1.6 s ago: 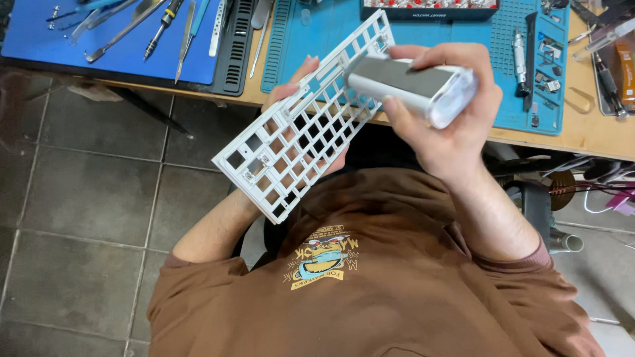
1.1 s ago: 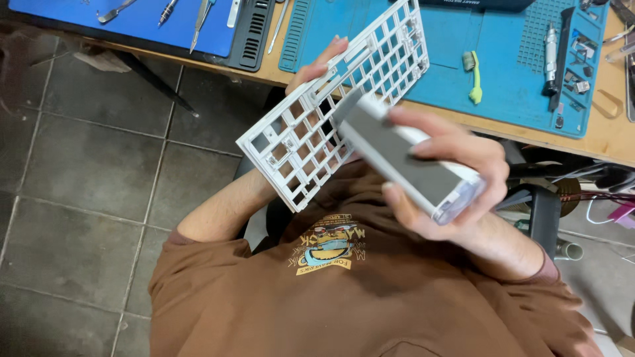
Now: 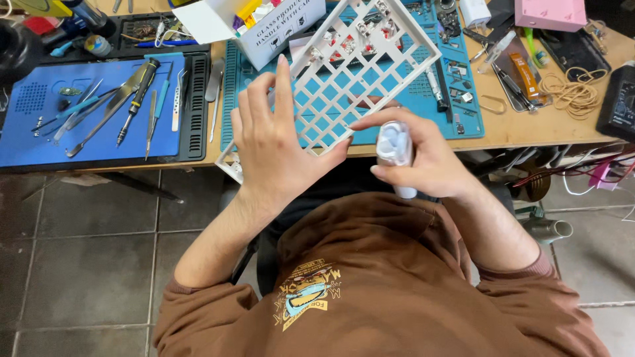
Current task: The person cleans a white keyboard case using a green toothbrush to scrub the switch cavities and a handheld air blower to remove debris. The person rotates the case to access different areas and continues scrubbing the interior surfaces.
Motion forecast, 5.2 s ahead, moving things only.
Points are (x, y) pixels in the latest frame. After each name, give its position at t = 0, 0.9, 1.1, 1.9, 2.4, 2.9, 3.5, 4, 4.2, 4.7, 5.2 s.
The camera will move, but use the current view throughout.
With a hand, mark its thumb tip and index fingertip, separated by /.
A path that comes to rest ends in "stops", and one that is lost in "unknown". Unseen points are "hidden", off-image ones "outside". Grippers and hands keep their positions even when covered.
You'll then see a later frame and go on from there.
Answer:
white keyboard case: (332, 84) (313, 132) (302, 129) (304, 133) (298, 128) (297, 127) (295, 131) stops
white and grey cleaning brush: (396, 157) (432, 133) (432, 137) (300, 167) (289, 165) (308, 176) (312, 164) (308, 202) (276, 197) (278, 183) (278, 171)
left hand: (349, 138)/(282, 66) (280, 95)/(349, 112) (277, 84)/(337, 112) (308, 88)/(342, 116) (319, 92)/(340, 114) (315, 92)/(339, 109) (316, 99)/(338, 121) (305, 95)/(337, 118) (304, 94)/(335, 119) (306, 94)/(334, 118) (302, 90)/(333, 112)
right hand: (377, 172)/(362, 133) (419, 115)/(397, 107) (437, 136)/(422, 119) (320, 204)/(325, 184) (314, 190)/(313, 169) (324, 191)/(325, 176) (323, 199)/(327, 178) (321, 221)/(324, 200) (300, 225)/(298, 205) (293, 213)/(291, 194) (294, 196)/(296, 177)

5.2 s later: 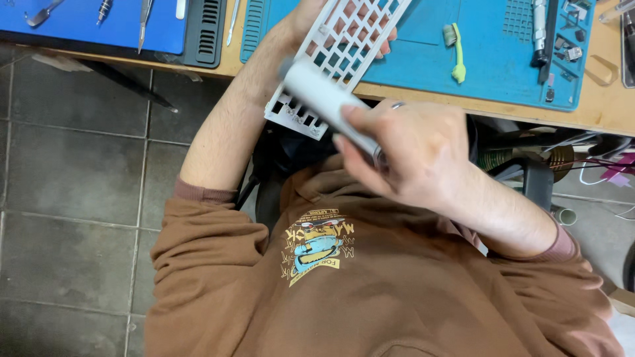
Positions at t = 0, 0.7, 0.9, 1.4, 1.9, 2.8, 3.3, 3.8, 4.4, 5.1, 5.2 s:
white keyboard case: (342, 50) (343, 46) (350, 39) (356, 35) (355, 28) (357, 26) (360, 28) (354, 41) (359, 36) (364, 28) (361, 27)
white and grey cleaning brush: (330, 104) (418, 14) (412, 18) outside outside outside (402, 71) (344, 153) (391, 84) outside outside
left hand: outside/(399, 33) outside/(411, 20) outside/(412, 11) outside/(415, 26) outside/(416, 29) outside/(416, 30) outside/(413, 28) outside/(413, 28) outside/(422, 22) outside/(416, 29) outside/(416, 29)
right hand: (344, 142)/(354, 118) (412, 67)/(431, 43) (413, 66)/(433, 41) (451, 26)/outside (466, 25)/outside (482, 31)/(510, 9) (407, 109)/(421, 87) (357, 180)/(357, 164) (406, 118)/(413, 94) (495, 19)/outside (497, 6)/outside

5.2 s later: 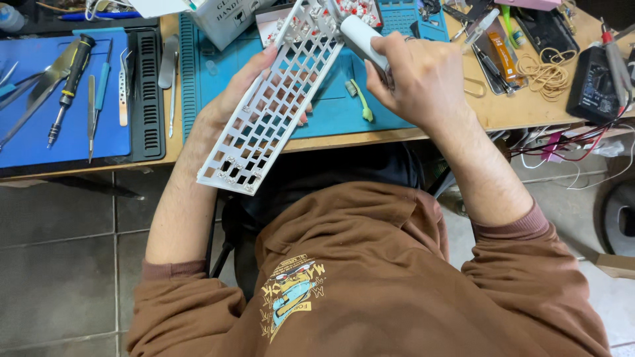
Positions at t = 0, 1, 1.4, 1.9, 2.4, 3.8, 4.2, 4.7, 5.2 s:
white and grey cleaning brush: (362, 42) (350, 79) (349, 9) (378, 7) (303, 98) (260, 196) (272, 184) (278, 164) (275, 148)
right hand: (369, 63)/(383, 50) (361, 89)/(371, 69) (353, 39)/(366, 17) (366, 20)/(395, 16) (318, 126)/(326, 104) (281, 219)/(284, 201) (291, 219)/(293, 200) (298, 188)/(301, 169) (288, 186)/(294, 166)

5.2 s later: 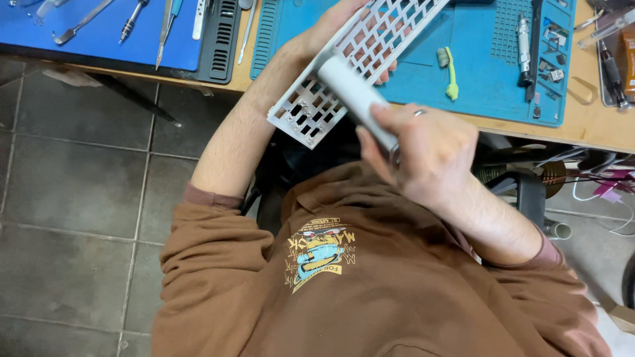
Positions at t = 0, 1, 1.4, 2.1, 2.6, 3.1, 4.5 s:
white keyboard case: (355, 60) (352, 63) (349, 67) (350, 66) (361, 52) (367, 44) (374, 35)
white and grey cleaning brush: (357, 99) (336, 169) (360, 139) (420, 73) (446, 47) (395, 99) outside
left hand: outside/(403, 44) (374, 1)/(408, 43) (378, 5)/(404, 46) outside/(409, 46) outside/(416, 36) outside/(406, 46) outside/(412, 43)
right hand: (358, 145)/(372, 125) (351, 189)/(359, 172) (372, 174)/(378, 154) (414, 111)/(434, 97) (456, 69)/(473, 43) (401, 124)/(412, 108) outside

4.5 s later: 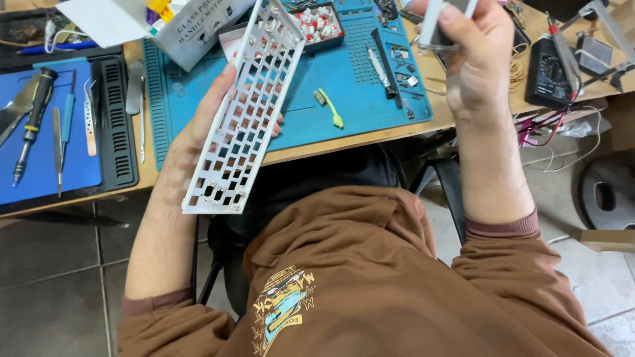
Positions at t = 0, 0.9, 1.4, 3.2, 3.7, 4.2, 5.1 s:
white keyboard case: (246, 107) (241, 105) (222, 102) (237, 140) (217, 145) (217, 156) (219, 129)
white and grey cleaning brush: (443, 22) (363, 2) (356, 24) stops
small clear spray bottle: (435, 35) (435, 35) (435, 35) hidden (411, 120) (365, 133) (342, 103)
left hand: (235, 72)/(284, 101) (214, 68)/(277, 97) (178, 113)/(230, 70) (228, 201)/(209, 117) (219, 215)/(178, 119) (235, 222)/(190, 138) (243, 184)/(173, 92)
right hand: (444, 14)/outside (343, 34)/outside (368, 86)/(371, 90) unknown

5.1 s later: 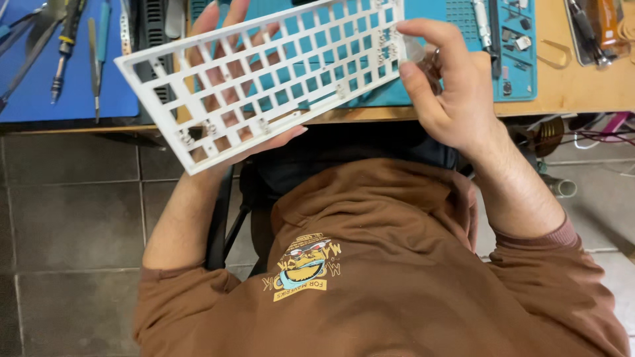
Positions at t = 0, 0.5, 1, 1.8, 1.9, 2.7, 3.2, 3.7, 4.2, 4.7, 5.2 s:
white keyboard case: (273, 79) (264, 76) (255, 82) (254, 76) (252, 75) (246, 77) (251, 81) (245, 78) (243, 81) (244, 82) (247, 70)
small clear spray bottle: (421, 58) (391, 58) (387, 83) (429, 2) (425, 0) (330, 33) (216, 50) (186, 123) (268, 110) (360, 63) outside
left hand: (290, 150)/(222, 21) (252, 164)/(173, 12) (250, 171)/(153, 72) (252, 158)/(153, 59) (251, 158)/(154, 58) (254, 155)/(157, 58) (255, 145)/(158, 47) (244, 157)/(156, 45) (251, 151)/(153, 51) (249, 154)/(154, 54) (253, 150)/(151, 40)
right hand: (409, 67)/(407, 35) (394, 73)/(386, 35) (383, 94)/(377, 66) (418, 12)/outside (414, 10)/outside (326, 45)/(315, 13) (217, 65)/(192, 32) (201, 128)/(169, 113) (280, 115)/(254, 94) (353, 68)/(346, 43) (510, 3)/(526, 7)

